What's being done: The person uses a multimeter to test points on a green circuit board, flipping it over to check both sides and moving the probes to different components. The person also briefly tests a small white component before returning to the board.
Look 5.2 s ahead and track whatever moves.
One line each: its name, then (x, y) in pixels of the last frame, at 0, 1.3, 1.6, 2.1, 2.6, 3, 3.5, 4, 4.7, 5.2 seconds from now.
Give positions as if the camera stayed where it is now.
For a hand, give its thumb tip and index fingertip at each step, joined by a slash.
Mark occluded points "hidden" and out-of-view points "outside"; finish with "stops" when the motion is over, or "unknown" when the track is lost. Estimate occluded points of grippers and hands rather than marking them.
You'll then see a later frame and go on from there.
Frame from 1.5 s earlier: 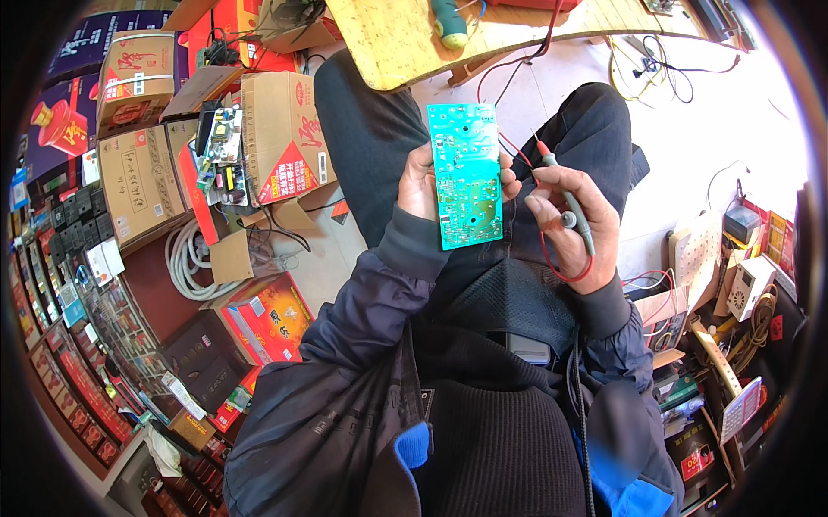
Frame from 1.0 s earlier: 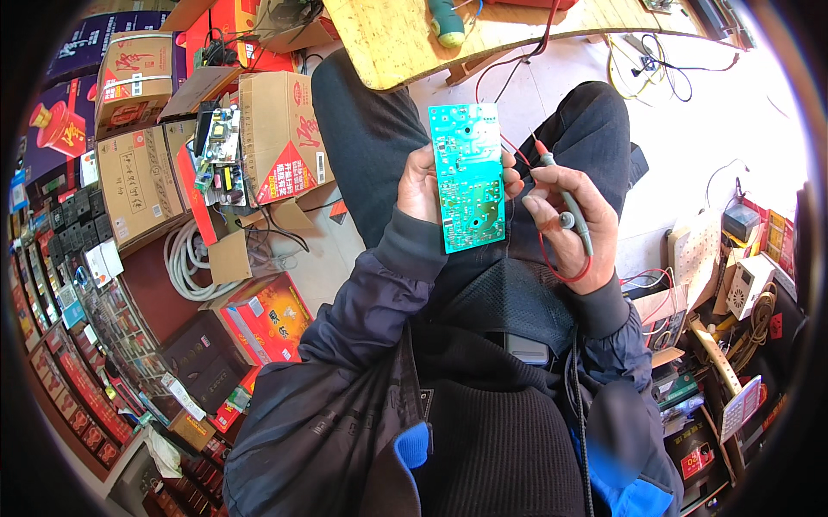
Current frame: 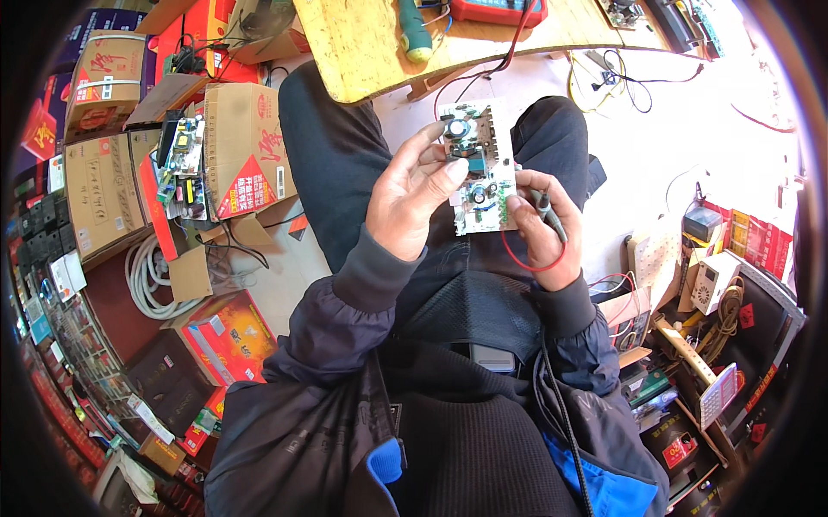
green and white circuit board: (479, 168) (458, 175) (458, 177) (456, 182) (457, 178) (456, 177) (456, 180) (456, 175) (427, 186) (420, 190)
grey multimeter probe with red tip and lead: (550, 216) (529, 207) (531, 205) (531, 203) (531, 203) (530, 201) (533, 202) (536, 205) (491, 228) (493, 228)
grey multimeter probe with black tip and lead: (542, 204) (524, 206) (527, 204) (527, 205) (528, 204) (528, 202) (529, 203) (534, 211) (473, 247) (471, 248)
left hand: (458, 164)/(449, 127) (450, 191)/(414, 128) (446, 190)/(404, 128) (438, 188)/(398, 132) (445, 194)/(399, 127) (446, 197)/(398, 127) (439, 190)/(400, 132) (422, 183)/(410, 135) (388, 197)/(420, 118) (377, 200)/(417, 125)
right hand: (514, 199)/(509, 178) (500, 205)/(493, 187) (503, 204)/(495, 185) (502, 203)/(496, 183) (501, 202)/(496, 184) (501, 199)/(494, 184) (502, 200)/(495, 184) (503, 208)/(497, 187) (457, 270)/(463, 222) (456, 270)/(465, 222)

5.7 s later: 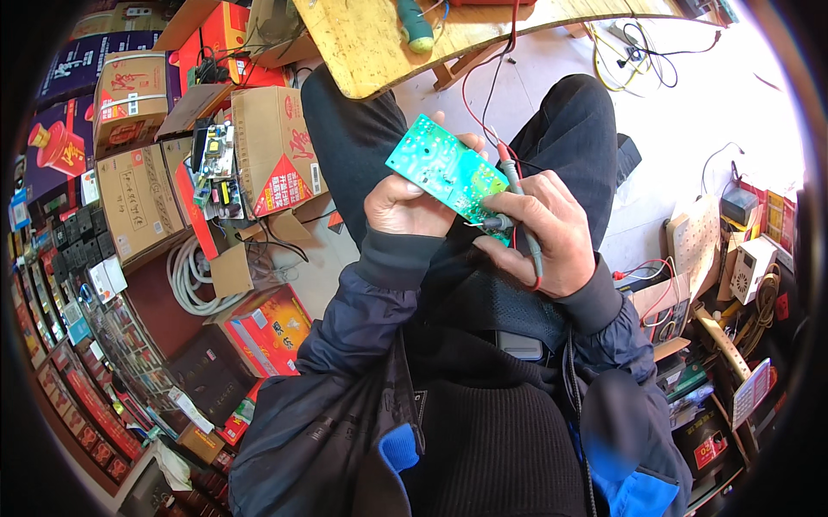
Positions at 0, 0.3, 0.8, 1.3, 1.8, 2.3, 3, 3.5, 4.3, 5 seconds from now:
green and white circuit board: (448, 171) (454, 168) (491, 160) (491, 161) (475, 164) (472, 168) (469, 170) (472, 169) (473, 171) (469, 178)
grey multimeter probe with red tip and lead: (521, 209) (528, 207) (572, 186) (574, 187) (562, 183) (557, 184) (549, 188) (548, 186) (548, 186) (557, 194)
grey multimeter probe with black tip and lead: (499, 224) (509, 218) (566, 179) (566, 177) (554, 178) (545, 182) (536, 183) (535, 181) (537, 181) (548, 189)
left hand: (409, 187)/(440, 111) (421, 182)/(443, 114) (453, 156)/(456, 123) (460, 165)/(454, 125) (466, 177)/(436, 129) (458, 176)/(431, 132) (456, 176)/(430, 134) (473, 179)/(439, 133) (471, 173)/(438, 132) (455, 186)/(425, 138)
right hand: (490, 243)/(493, 203) (499, 234)/(501, 199) (543, 186)/(538, 173) (545, 180)/(538, 170) (536, 183)/(529, 167) (532, 192)/(524, 175) (523, 196)/(514, 178) (522, 192)/(514, 176) (523, 192)/(515, 176) (532, 202)/(521, 175)

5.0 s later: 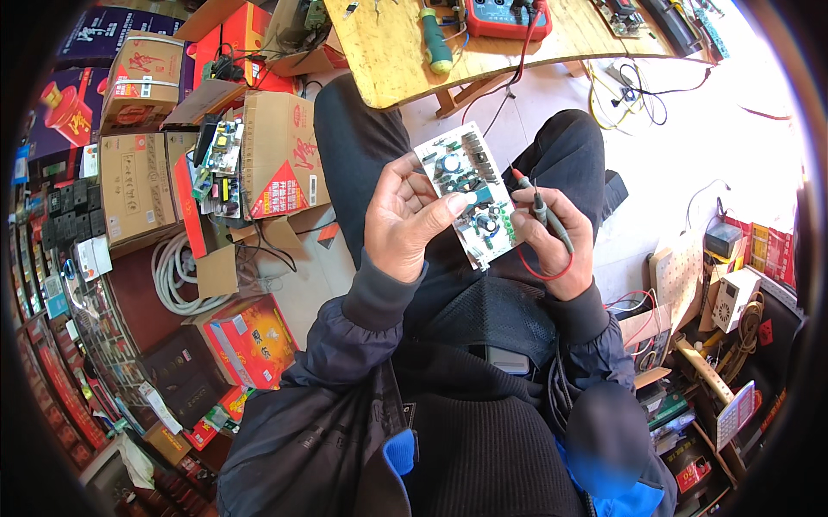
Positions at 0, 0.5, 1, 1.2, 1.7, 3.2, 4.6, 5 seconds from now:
green and white circuit board: (468, 194) (465, 199) (462, 206) (463, 206) (462, 206) (449, 199) (392, 93) (396, 97)
grey multimeter probe with red tip and lead: (547, 215) (551, 220) (540, 223) (540, 222) (540, 223) (542, 232) (574, 154) (566, 136)
grey multimeter probe with black tip and lead: (540, 209) (544, 214) (531, 216) (530, 216) (530, 216) (533, 225) (555, 134) (542, 116)
left hand: (457, 198)/(431, 154) (442, 211)/(420, 156) (455, 236)/(419, 165) (459, 238)/(418, 166) (456, 240)/(416, 168) (407, 220)/(399, 165) (356, 90)/(359, 67) (363, 90)/(362, 74)
right hand: (524, 220)/(516, 196) (521, 228)/(515, 204) (511, 232)/(505, 207) (512, 231)/(506, 206) (511, 232)/(506, 207) (510, 236)/(502, 217) (553, 162)/(544, 120) (540, 139)/(530, 107)

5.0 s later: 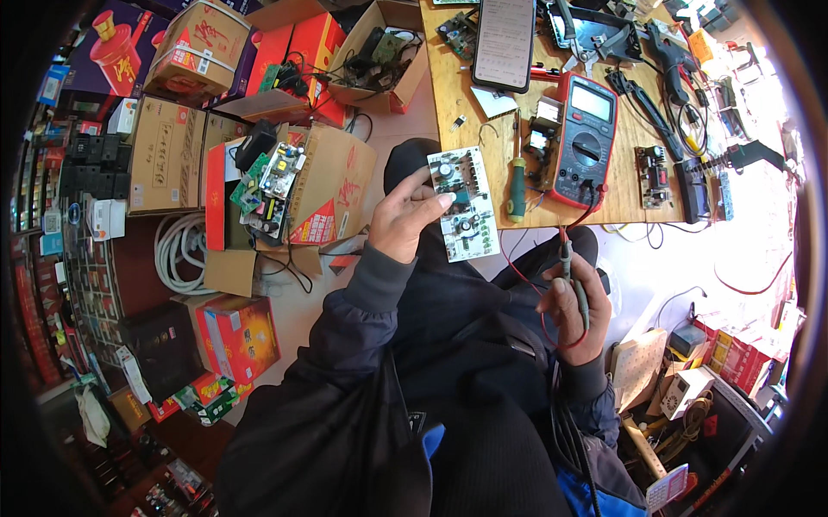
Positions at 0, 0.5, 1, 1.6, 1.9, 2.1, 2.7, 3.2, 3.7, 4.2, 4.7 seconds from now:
green and white circuit board: (464, 204) (465, 202) (466, 205) (466, 205) (469, 204) (469, 203) (469, 203) (478, 188) (462, 188) (463, 187) (454, 203)
grey multimeter probe with red tip and lead: (577, 284) (579, 287) (522, 315) (573, 285) (554, 266) (547, 260) (507, 276) (542, 259) (517, 265) (501, 275) (484, 273)
grey multimeter probe with black tip and lead: (567, 265) (568, 269) (498, 295) (351, 207) (384, 184) (395, 178) (398, 160) (380, 172) (371, 169) (361, 173) (350, 185)
left hand: (444, 196)/(439, 168) (431, 190)/(425, 170) (481, 293)/(520, 267) (391, 184)/(404, 163) (431, 171)/(439, 157) (439, 167)/(446, 155) (440, 147)/(447, 137) (396, 150)/(421, 130) (391, 148)/(416, 135) (371, 151)/(403, 139) (357, 165)/(392, 148)
right hand: (560, 283)/(561, 253) (566, 288)/(566, 251) (495, 326)/(504, 291) (563, 286)/(551, 249) (530, 260)/(532, 246) (524, 252)/(525, 236) (485, 273)/(491, 248) (506, 252)/(526, 233) (496, 254)/(506, 241) (483, 275)/(483, 258) (475, 270)/(468, 254)

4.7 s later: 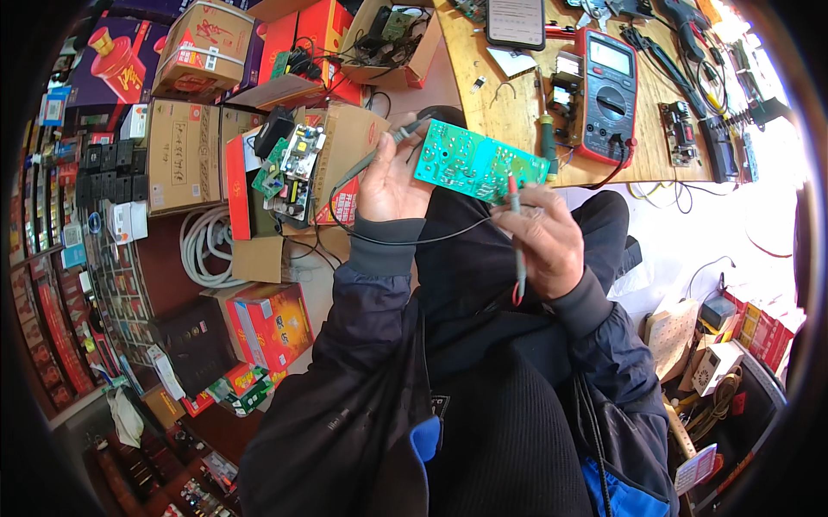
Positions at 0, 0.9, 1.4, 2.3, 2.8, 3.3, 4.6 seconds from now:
grey multimeter probe with red tip and lead: (517, 237) (531, 218) (522, 208) stops
grey multimeter probe with black tip and lead: (373, 155) (377, 201) (382, 200) (384, 202) stops
left hand: (378, 135)/(412, 115) (408, 176)/(427, 161) (418, 179)/(434, 165) stops
right hand: (508, 234)/(499, 216) (498, 213)/(496, 178) (492, 201)/(484, 178) (491, 202)/(483, 179) (496, 200)/(483, 179) stops

